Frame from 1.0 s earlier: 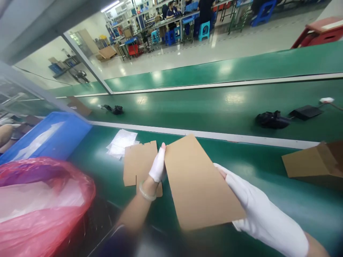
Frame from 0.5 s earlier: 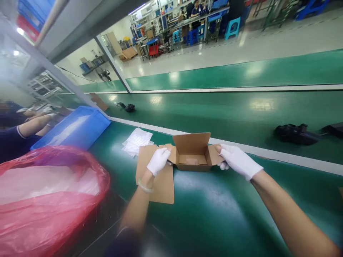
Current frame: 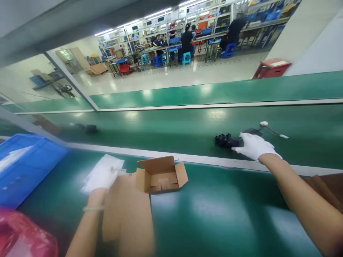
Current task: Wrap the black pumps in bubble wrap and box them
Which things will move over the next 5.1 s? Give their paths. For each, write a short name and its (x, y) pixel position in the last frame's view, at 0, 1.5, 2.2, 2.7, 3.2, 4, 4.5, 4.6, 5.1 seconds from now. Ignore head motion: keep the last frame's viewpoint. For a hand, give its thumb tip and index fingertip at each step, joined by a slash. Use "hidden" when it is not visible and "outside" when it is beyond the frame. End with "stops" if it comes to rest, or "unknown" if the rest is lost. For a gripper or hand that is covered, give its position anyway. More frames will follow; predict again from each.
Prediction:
black pump with wired control box: (236, 141) outside outside (210, 254) outside outside outside outside outside
bubble wrap bag: hidden (133, 230) (133, 230) (131, 228) (199, 237) (239, 220) (226, 227) stops

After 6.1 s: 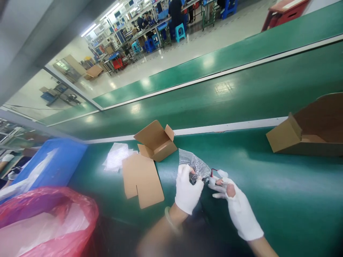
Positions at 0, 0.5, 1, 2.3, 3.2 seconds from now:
bubble wrap bag: (195, 165) (196, 165) (196, 164) (198, 159) (188, 160)
left hand: (196, 179)/(195, 176) (200, 179)/(199, 177) (201, 180)/(200, 178) (206, 185)/(208, 189) (184, 175)/(185, 171)
right hand: (223, 183)/(213, 180) (216, 180)/(212, 174) (234, 166)/(220, 156) (208, 186)/(202, 180) (200, 182)/(201, 187)

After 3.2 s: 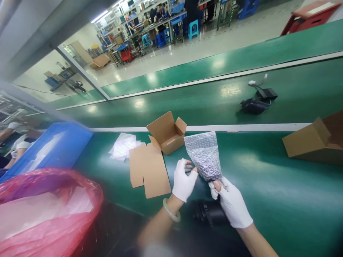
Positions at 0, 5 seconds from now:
brown cardboard box: (167, 133) (164, 124)
black pump with wired control box: (211, 175) (167, 129)
bubble wrap bag: (204, 155) (166, 127)
left hand: (196, 169)/(196, 167) (167, 137)/(166, 136)
right hand: (213, 178)/(212, 183) (178, 124)/(173, 124)

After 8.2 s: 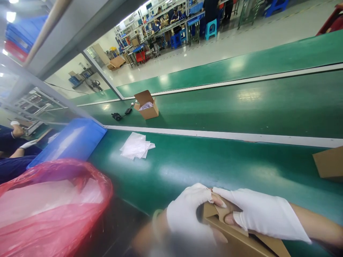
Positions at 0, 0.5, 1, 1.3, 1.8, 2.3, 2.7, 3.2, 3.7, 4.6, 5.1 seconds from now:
brown cardboard box: (236, 232) (199, 177) (197, 171) (197, 166) (201, 166) (178, 140) (171, 125) (169, 129) stops
black pump with wired control box: hidden hidden hidden hidden hidden hidden hidden hidden (289, 106) (218, 152) (205, 146)
bubble wrap bag: hidden hidden hidden hidden hidden hidden (136, 145) (132, 159) (154, 166) stops
right hand: (226, 215)/(214, 210) (227, 185)/(216, 162) (214, 165)/(218, 171) (225, 163)/(223, 160) (192, 170)/(194, 167) unknown

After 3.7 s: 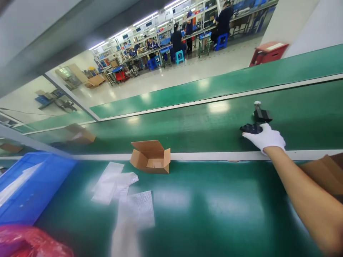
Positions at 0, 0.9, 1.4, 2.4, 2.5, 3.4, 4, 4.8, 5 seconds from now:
black pump with wired control box: (255, 126) (206, 183) (192, 173) (237, 238) (231, 236) (205, 223) (221, 231) (221, 238) (222, 240)
bubble wrap bag: (137, 209) (135, 212) (135, 212) (135, 212) (135, 212) (133, 213) (163, 225) (155, 212) (155, 212)
left hand: (134, 229)/(133, 217) (214, 198)/(204, 180) (186, 178)/(182, 172) (254, 244)/(228, 200) (258, 253)/(232, 216) (154, 210)/(151, 212) (144, 226)/(141, 232) (203, 222)/(207, 221) (207, 221)/(210, 224)
right hand: (245, 128)/(261, 128) (225, 162)/(214, 156) (217, 161)/(211, 151) (249, 224)/(241, 227) (241, 212)/(232, 216) (203, 231)/(200, 225) (221, 240)/(216, 247) (223, 247)/(210, 216) (223, 249)/(211, 219)

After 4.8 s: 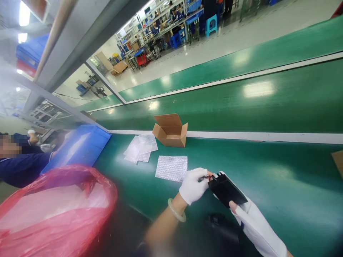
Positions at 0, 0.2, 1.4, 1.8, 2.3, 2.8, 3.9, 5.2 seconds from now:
black pump with wired control box: (227, 193) (228, 195) (233, 196) (235, 190) (230, 188) (235, 195) (250, 203) (247, 197)
bubble wrap bag: (171, 168) (171, 168) (225, 166) (202, 154) (213, 166) (234, 173) (206, 156) (231, 162)
left hand: (212, 179)/(216, 180) (216, 179)/(218, 184) (216, 191)/(219, 191) (204, 165)/(208, 167) (215, 172)/(216, 176) (225, 185)/(229, 188) (195, 168)/(196, 170) (229, 181)/(230, 184)
right hand: (228, 198)/(220, 180) (227, 198)/(221, 182) (229, 189)/(220, 180) (235, 193)/(233, 181) (228, 190)/(228, 180) (231, 192)/(241, 172) (260, 210)/(234, 196) (247, 200)/(246, 186)

